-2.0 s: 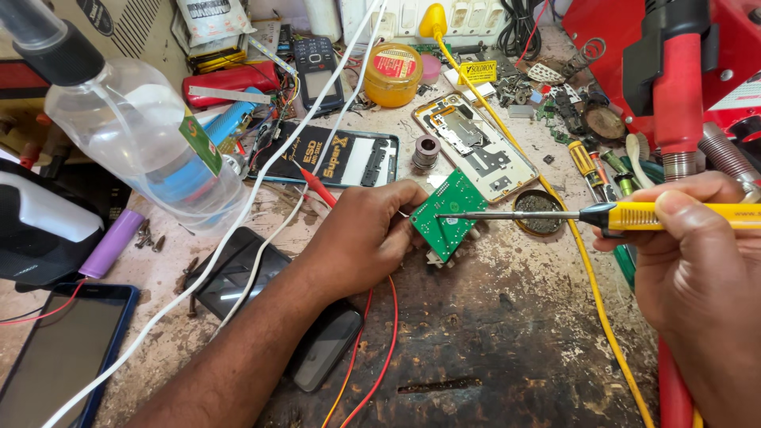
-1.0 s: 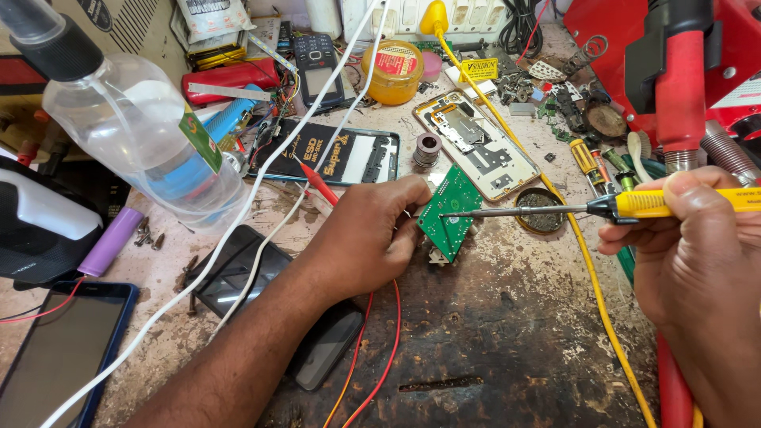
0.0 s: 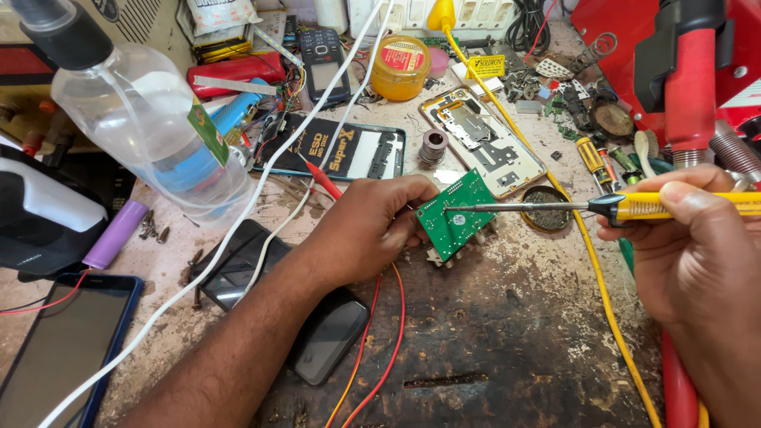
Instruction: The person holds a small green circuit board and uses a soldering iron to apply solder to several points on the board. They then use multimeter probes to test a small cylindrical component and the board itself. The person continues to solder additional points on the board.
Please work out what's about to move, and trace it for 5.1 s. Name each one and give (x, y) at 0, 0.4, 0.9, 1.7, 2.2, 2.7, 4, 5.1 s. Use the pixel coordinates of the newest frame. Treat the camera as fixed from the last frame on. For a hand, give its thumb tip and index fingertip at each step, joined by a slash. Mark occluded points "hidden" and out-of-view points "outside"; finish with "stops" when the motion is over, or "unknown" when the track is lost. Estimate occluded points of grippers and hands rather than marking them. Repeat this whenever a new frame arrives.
small green circuit board: (455, 214) (447, 198) (430, 182) (425, 165) (429, 166) (429, 167) (421, 163) (426, 169)
yellow soldering iron: (643, 206) (608, 182) (556, 162) (552, 151) (601, 130) (551, 146) (519, 147) (532, 149)
left hand: (415, 219)/(436, 211) (416, 204)/(433, 192) (407, 184)/(420, 176) (417, 189)/(420, 168) (410, 177)/(420, 156) (404, 167)/(408, 144) (399, 162)/(404, 143) (403, 167)/(409, 146)
right hand: (680, 195)/(669, 201) (641, 168)/(623, 183) (584, 136)/(558, 162) (598, 137)/(565, 162) (619, 145)/(614, 141) (567, 137)/(562, 149) (525, 136)/(518, 148) (540, 139)/(534, 148)

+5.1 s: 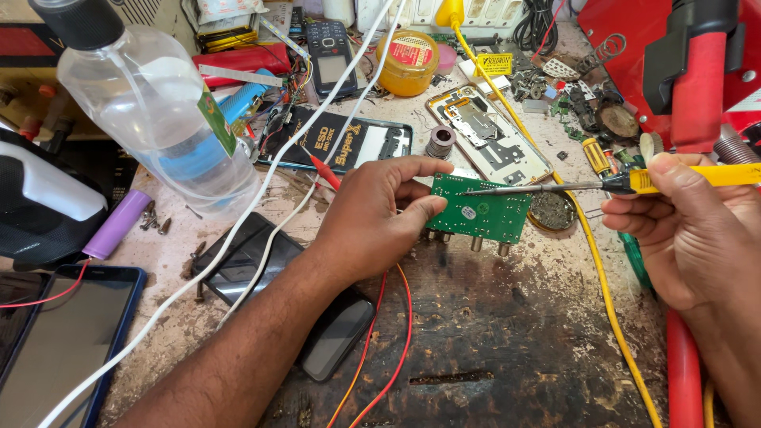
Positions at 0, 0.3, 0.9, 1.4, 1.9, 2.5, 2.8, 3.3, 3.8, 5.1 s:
small green circuit board: (478, 209) (477, 208) (471, 210) (471, 211) (472, 212) (471, 209) (470, 208) (464, 200) (461, 196) (438, 180)
yellow soldering iron: (650, 181) (649, 182) (643, 182) (647, 184) (651, 185) (648, 180) (650, 181) (644, 183) (639, 186) (623, 163)
left hand: (442, 205)/(450, 171) (441, 204)/(447, 170) (434, 207)/(441, 172) (433, 209)/(440, 173) (434, 209)/(441, 174) (430, 207)/(440, 173) (430, 206)/(437, 173) (429, 200)/(433, 168) (427, 198)/(429, 165) (434, 148)/(428, 145)
right hand: (667, 166)/(656, 179) (669, 169)/(658, 182) (663, 169)/(655, 181) (665, 171)/(656, 184) (671, 171)/(664, 184) (666, 164)/(657, 179) (670, 164)/(662, 181) (667, 165)/(663, 180) (662, 166)/(659, 181) (650, 154)/(640, 168)

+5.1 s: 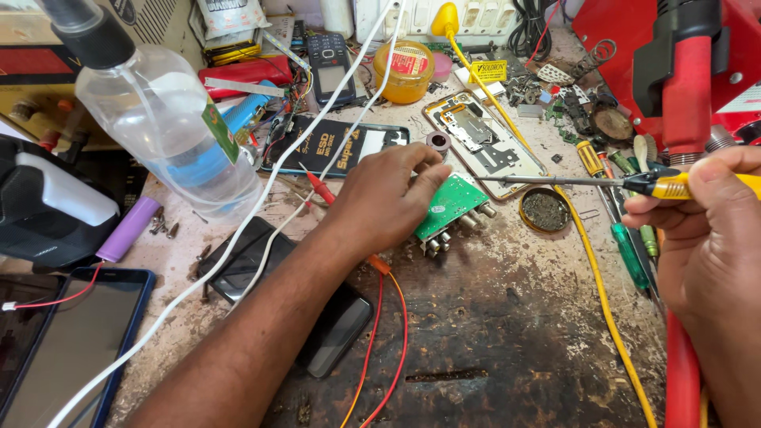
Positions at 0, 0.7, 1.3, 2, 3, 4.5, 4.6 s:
small green circuit board: (452, 206) (423, 199) (435, 204) (438, 220) stops
yellow soldering iron: (675, 185) (718, 208) (700, 222) (628, 188) (617, 191) stops
left hand: (448, 170)/(439, 165) (432, 167)/(432, 156) (425, 193)/(424, 149) (426, 222)/(414, 186) (429, 229)/(407, 196) stops
right hand: (711, 175)/(699, 192) (751, 209)/(734, 222) (750, 225)/(726, 232) (648, 158)/(639, 181) (631, 161)/(621, 170) (623, 166)/(613, 179) (626, 168)/(613, 182)

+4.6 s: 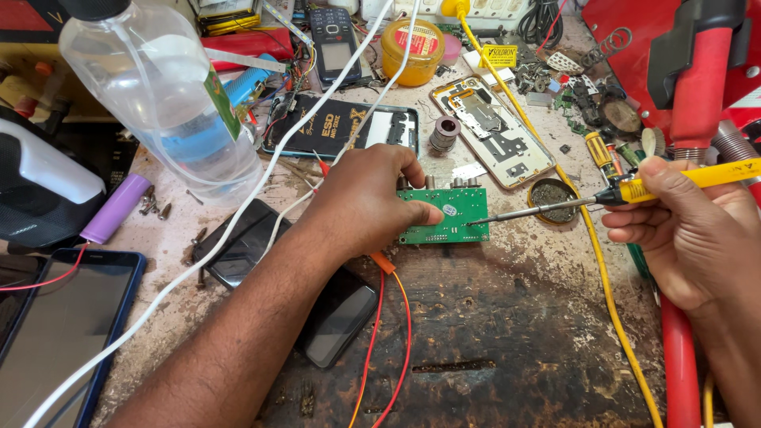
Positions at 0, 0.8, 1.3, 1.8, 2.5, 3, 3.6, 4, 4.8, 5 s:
small green circuit board: (444, 216) (450, 216) (458, 218) stops
yellow soldering iron: (641, 189) (645, 191) (650, 193) (655, 194) (657, 193) (648, 188) stops
left hand: (436, 221)/(413, 189) (443, 222)/(426, 179) (450, 220)/(444, 178) (451, 221)/(448, 179) (452, 220)/(453, 179) (449, 218)/(448, 176) (449, 218)/(453, 178) stops
right hand: (658, 166)/(641, 181) (669, 171)/(656, 185) (671, 179)/(662, 190) (679, 174)/(670, 190) (683, 172)/(674, 186) (670, 168)/(660, 188) (674, 167)/(664, 182) (675, 166)/(666, 186) (670, 166)/(661, 184) (670, 175)/(663, 190)

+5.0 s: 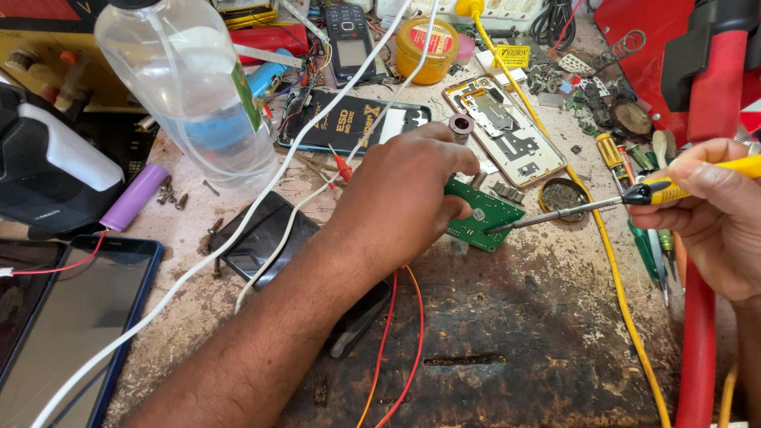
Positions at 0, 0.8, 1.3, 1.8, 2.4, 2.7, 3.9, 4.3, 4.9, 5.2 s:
small green circuit board: (477, 215) (463, 206) (488, 210) (492, 208) (523, 199) (527, 186) (473, 177) (481, 191) (475, 194) (470, 192)
yellow soldering iron: (671, 189) (724, 145) (587, 151) (587, 141) (572, 156) (592, 150) outside (723, 237) (716, 251) (680, 254)
left hand: (468, 212)/(474, 172) (453, 203)/(435, 190) (481, 198)/(458, 203) (484, 203)/(456, 184) (513, 184)/(504, 126) (511, 228)/(518, 189) (461, 159)/(468, 164) (469, 174)/(474, 179) (464, 175)/(475, 179) (463, 176)/(476, 181)
right hand: (692, 170)/(684, 186) (727, 182)/(694, 190) (539, 237)/(587, 160) (544, 229)/(591, 148) (544, 231)/(580, 160) (551, 203)/(593, 147) outside (738, 241)/(744, 234) outside/(725, 265) (725, 261)/(699, 251)

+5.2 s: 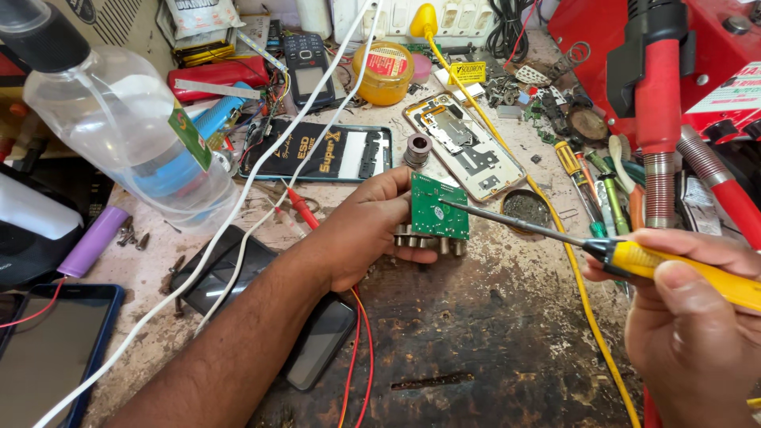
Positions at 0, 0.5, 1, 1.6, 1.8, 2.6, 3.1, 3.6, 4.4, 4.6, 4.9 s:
small green circuit board: (439, 209) (442, 210) (436, 207) (438, 206) (440, 206) (442, 206) (447, 210) (446, 211) (442, 196) (442, 186) (447, 186)
yellow soldering iron: (639, 259) (629, 256) (624, 263) (629, 256) (634, 257) (636, 260) (646, 258) (647, 256) (640, 260) stops
left hand: (430, 194)/(444, 198) (425, 198)/(447, 193) (422, 185)/(450, 175) (426, 189)/(447, 192) (429, 188)/(448, 197) (420, 189)/(451, 192) (431, 187)/(462, 181) (433, 185)/(465, 182) (429, 174)/(449, 178) (429, 170)/(442, 177) (427, 174)/(442, 172)
right hand: (678, 265)/(656, 256) (668, 265)/(646, 256) (661, 284)/(648, 267) (670, 272)/(648, 257) (670, 271)/(648, 257) (675, 273)/(649, 260) (684, 272)/(653, 259) (689, 270)/(654, 256) (681, 275)/(651, 258) (668, 281)/(653, 261) (669, 283)/(655, 260)

